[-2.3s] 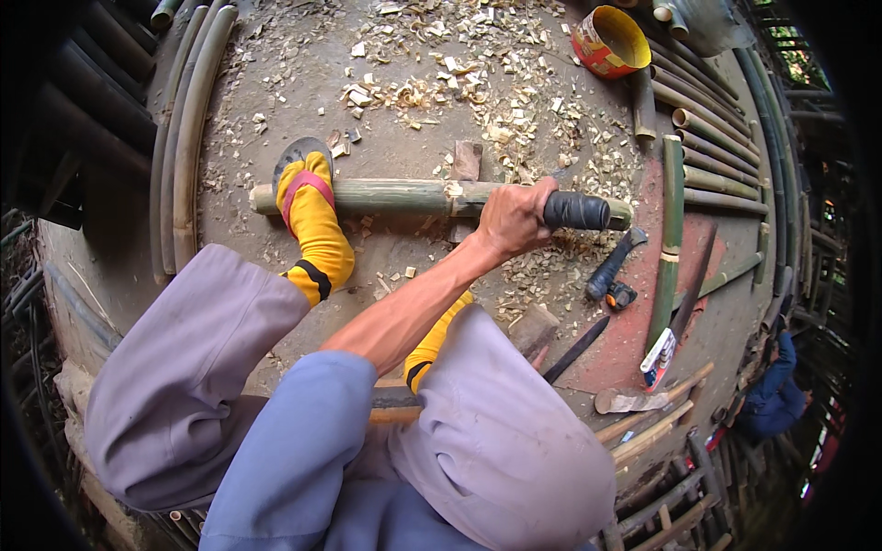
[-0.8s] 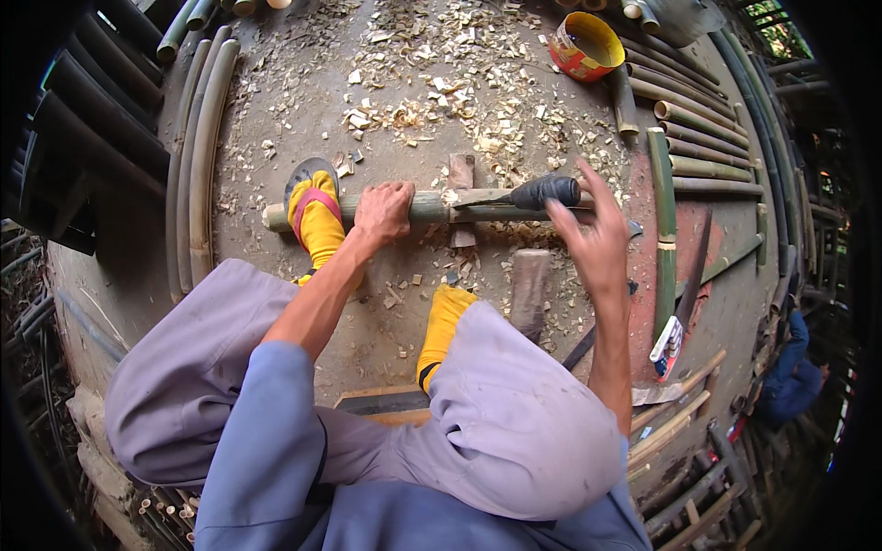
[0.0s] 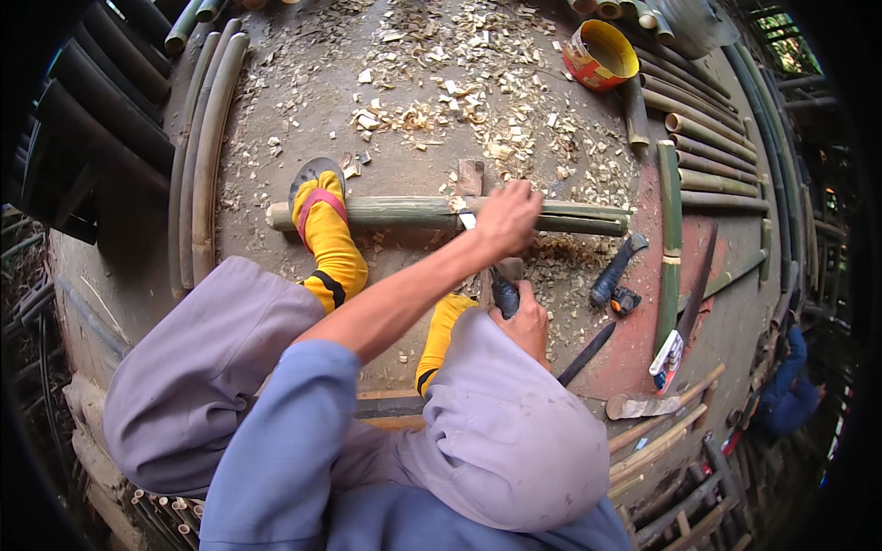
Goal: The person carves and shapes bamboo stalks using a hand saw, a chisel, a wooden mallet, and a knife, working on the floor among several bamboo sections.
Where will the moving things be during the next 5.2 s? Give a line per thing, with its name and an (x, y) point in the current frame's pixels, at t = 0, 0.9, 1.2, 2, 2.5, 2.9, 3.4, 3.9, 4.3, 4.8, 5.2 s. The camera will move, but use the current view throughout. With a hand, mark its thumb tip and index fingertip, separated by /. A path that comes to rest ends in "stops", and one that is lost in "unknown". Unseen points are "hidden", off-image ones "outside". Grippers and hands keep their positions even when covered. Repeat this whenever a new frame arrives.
green bamboo section with split: (448, 212) (449, 214) (444, 211) (508, 209) (467, 204) (433, 44) (394, 193) (408, 208) (375, 208) (400, 211) (423, 208)
chisel with black taped handle: (496, 271) (469, 239) (452, 234) (561, 328) (620, 392) stops
hand saw with white handle: (686, 317) (686, 317) (686, 317) (686, 317) (686, 317) (686, 317) (686, 317) (686, 317) (689, 320) (704, 315) (588, 299)
left hand: (526, 227)/(533, 198) (544, 222)/(542, 222) (547, 217)/(546, 219) (524, 220)/(538, 187) (429, 217)/(438, 181) (431, 34)/(431, 22) (394, 176)/(393, 183) (488, 247)/(469, 225) (501, 227)/(502, 201) (505, 233)/(500, 205) (524, 222)/(505, 201)
right hand: (495, 307)/(514, 289) (453, 300)/(474, 272) (447, 295)/(468, 263) (538, 360)/(558, 346) (635, 373)/(667, 366) (515, 354)/(543, 323) (497, 391)/(524, 365) (624, 382)/(647, 367) (641, 375)/(666, 360) (682, 358)/(703, 347) (549, 395)/(579, 371)

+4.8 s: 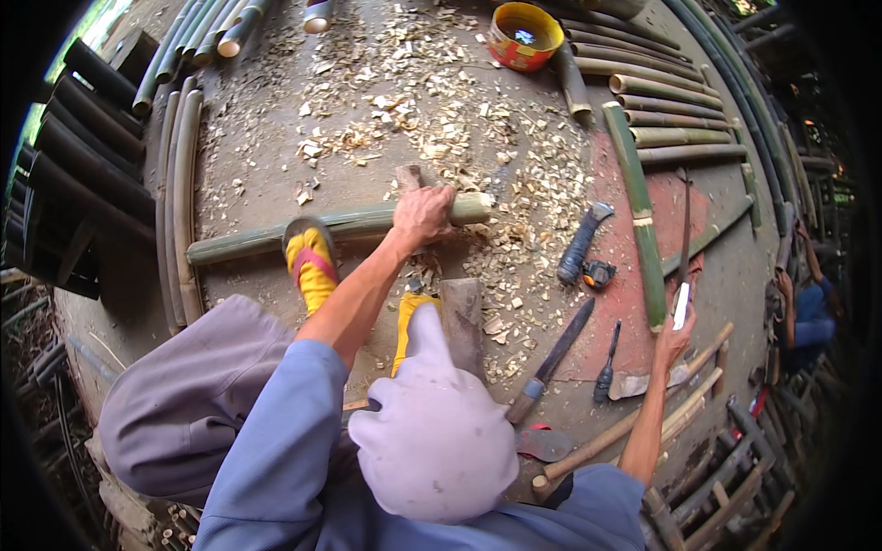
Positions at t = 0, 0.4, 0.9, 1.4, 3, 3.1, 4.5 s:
green bamboo section with split: (345, 226) (360, 219) (355, 224) (362, 223) (363, 226) (361, 226) (345, 227)
hand saw with white handle: (684, 269) (527, 271) (485, 292) (485, 272) (488, 264) (491, 264) (667, 346)
left hand: (453, 229)/(443, 202) (465, 213)/(446, 198) (466, 210)/(440, 200) (469, 206)/(441, 204) (451, 219)/(444, 201) (450, 218)/(443, 200) (366, 211)/(371, 226)
right hand: (671, 319)/(692, 303) (518, 379)/(546, 350) (488, 421)/(504, 396) (490, 393)/(503, 365) (490, 374)/(507, 344) (495, 371)/(511, 341) (633, 376)/(650, 364)

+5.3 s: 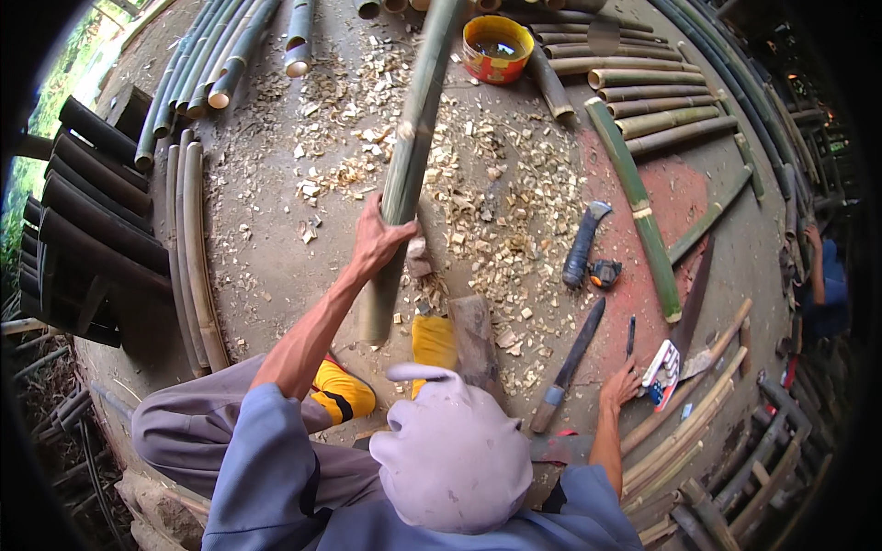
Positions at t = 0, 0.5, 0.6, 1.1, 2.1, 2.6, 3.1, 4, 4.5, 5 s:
green bamboo section with split: (411, 145) (422, 200) (426, 206) (430, 238) (422, 241) stops
chisel with black taped handle: (628, 351) (614, 341) (596, 328) (458, 305) (383, 302) (381, 290) (383, 297) (386, 243) (387, 250) (355, 271)
wooden mallet: (475, 344) (475, 344) (475, 344) (475, 344) (475, 344) (475, 344) (475, 344) (430, 222) (489, 253) (509, 314)
left hand: (416, 225)/(389, 198) (373, 258)/(369, 222) (375, 265)/(372, 231) (385, 271)/(387, 234) (436, 327)/(451, 287) (435, 308)/(435, 284) (431, 316)/(427, 300) (425, 238)/(417, 228) (428, 249)/(420, 239) (402, 271)/(392, 271)
right hand: (614, 373)/(634, 357) (610, 358)/(621, 349) (597, 347)/(609, 338) (503, 330)/(516, 303) (440, 326)/(442, 307) (506, 361)/(527, 335) (493, 361)/(530, 331) (494, 309)/(549, 206) (501, 318)/(550, 253) (522, 342)/(549, 314)

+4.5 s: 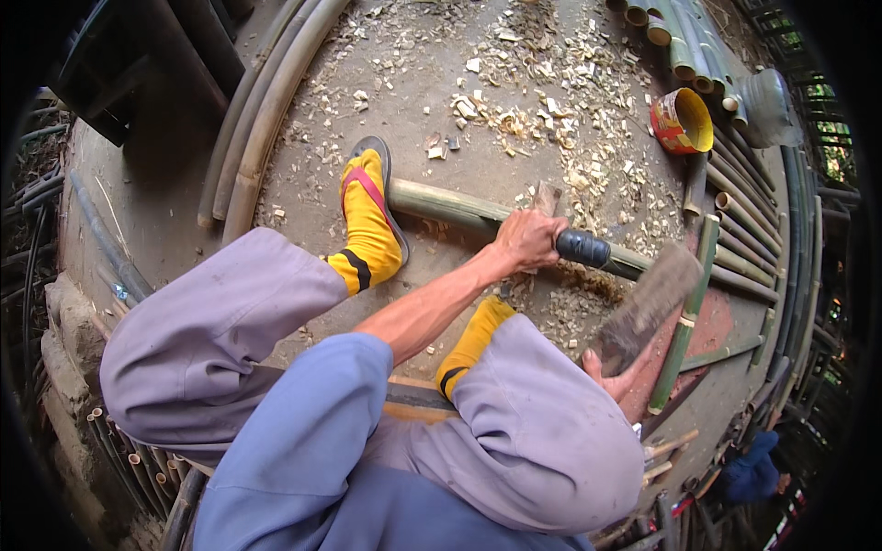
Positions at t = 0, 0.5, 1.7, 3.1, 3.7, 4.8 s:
chisel with black taped handle: (549, 238) (533, 258) (521, 292) (565, 265) (478, 177) (527, 218)
wooden mallet: (644, 314) (582, 346) (597, 344) (597, 344) (572, 345) (662, 256)
left hand: (552, 247)/(552, 235) (548, 265)/(541, 259) (584, 246)/(589, 237) (571, 276)/(586, 259) (513, 188)/(501, 185) (536, 221)/(535, 206)
right hand: (588, 352)/(651, 327) (562, 367)/(591, 357) (504, 315)/(526, 299) (621, 346)/(641, 328) (533, 367)/(585, 357) (630, 319)/(686, 260)

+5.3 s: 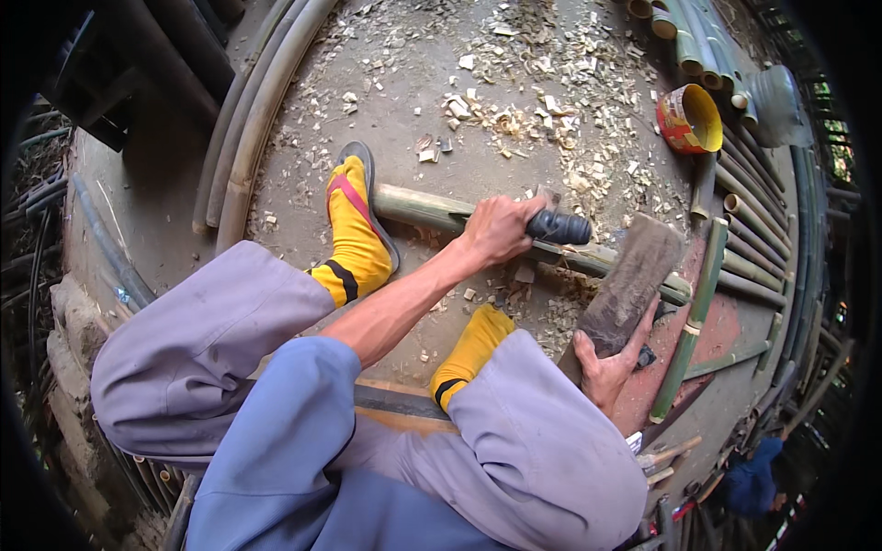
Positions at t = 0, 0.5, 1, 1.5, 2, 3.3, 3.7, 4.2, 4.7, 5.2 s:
chisel with black taped handle: (526, 223) (400, 157) (398, 178) (427, 192) (457, 216) (555, 319) (633, 397) (619, 423) stops
wooden mallet: (630, 289) (582, 319) (581, 313) (610, 295) (681, 292) hidden (539, 328) stops
thin bamboo strip: hidden hidden hidden hidden hidden hidden hidden hidden (519, 225) (485, 100)
left hand: (526, 219)/(533, 208) (447, 150)/(429, 158) (443, 168)/(425, 174) (469, 188)/(458, 181) (499, 227)/(489, 211) (513, 303)/(549, 279) (371, 203)/(380, 185) (394, 214)/(381, 202) (427, 235)/(397, 237) (314, 270)/(309, 304)
right hand: (579, 331)/(653, 290) (541, 355)/(608, 326) (533, 353)/(605, 321) (561, 337)/(626, 302) (604, 338)/(664, 279) (538, 343)/(559, 330) (604, 394)/(610, 404) (660, 351)/(670, 351) (693, 288)/(681, 280) (691, 287)/(678, 285)

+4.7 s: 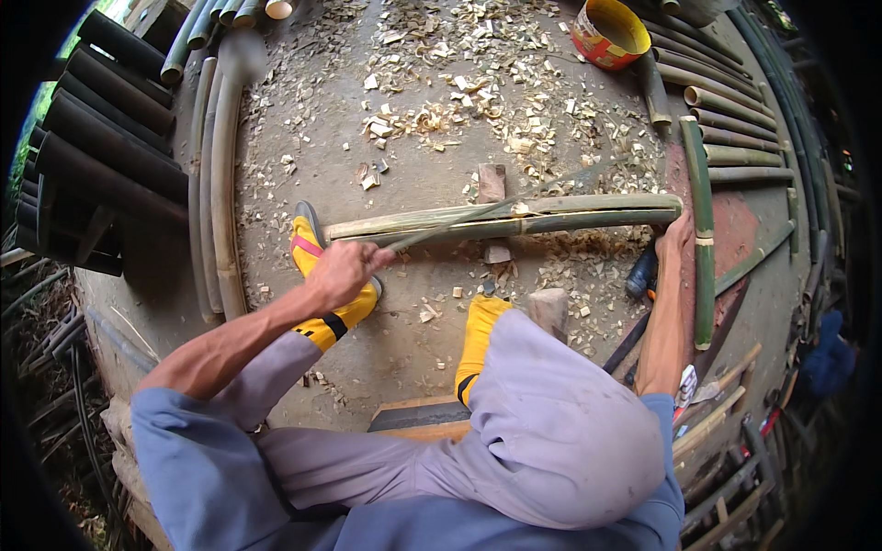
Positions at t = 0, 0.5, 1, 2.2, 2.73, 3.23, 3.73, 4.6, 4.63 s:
green bamboo section with split: (510, 218) (512, 210) (536, 226) (512, 210) (398, 202) (268, 524) outside outside outside
long dark knife: (624, 347) (624, 347) (624, 347) (624, 347) (611, 349) (577, 352) (402, 312) (413, 294) (420, 282)
thin bamboo strip: (475, 212) (380, 117) (553, 70) hidden hidden hidden hidden hidden hidden
left hand: (391, 255)/(370, 266) (294, 319)/(303, 350) (480, 189)/(495, 175) (431, 217)/(428, 218) (355, 170)/(348, 145) (266, 496)/(177, 413) outside outside outside
right hand: (688, 203)/(675, 200) (686, 203)/(675, 205) (602, 339)/(605, 331) (577, 387)/(597, 383) (669, 383)/(693, 385) (525, 431)/(562, 409) (440, 403)/(464, 381) (456, 367)/(477, 349) (460, 359)/(480, 341)

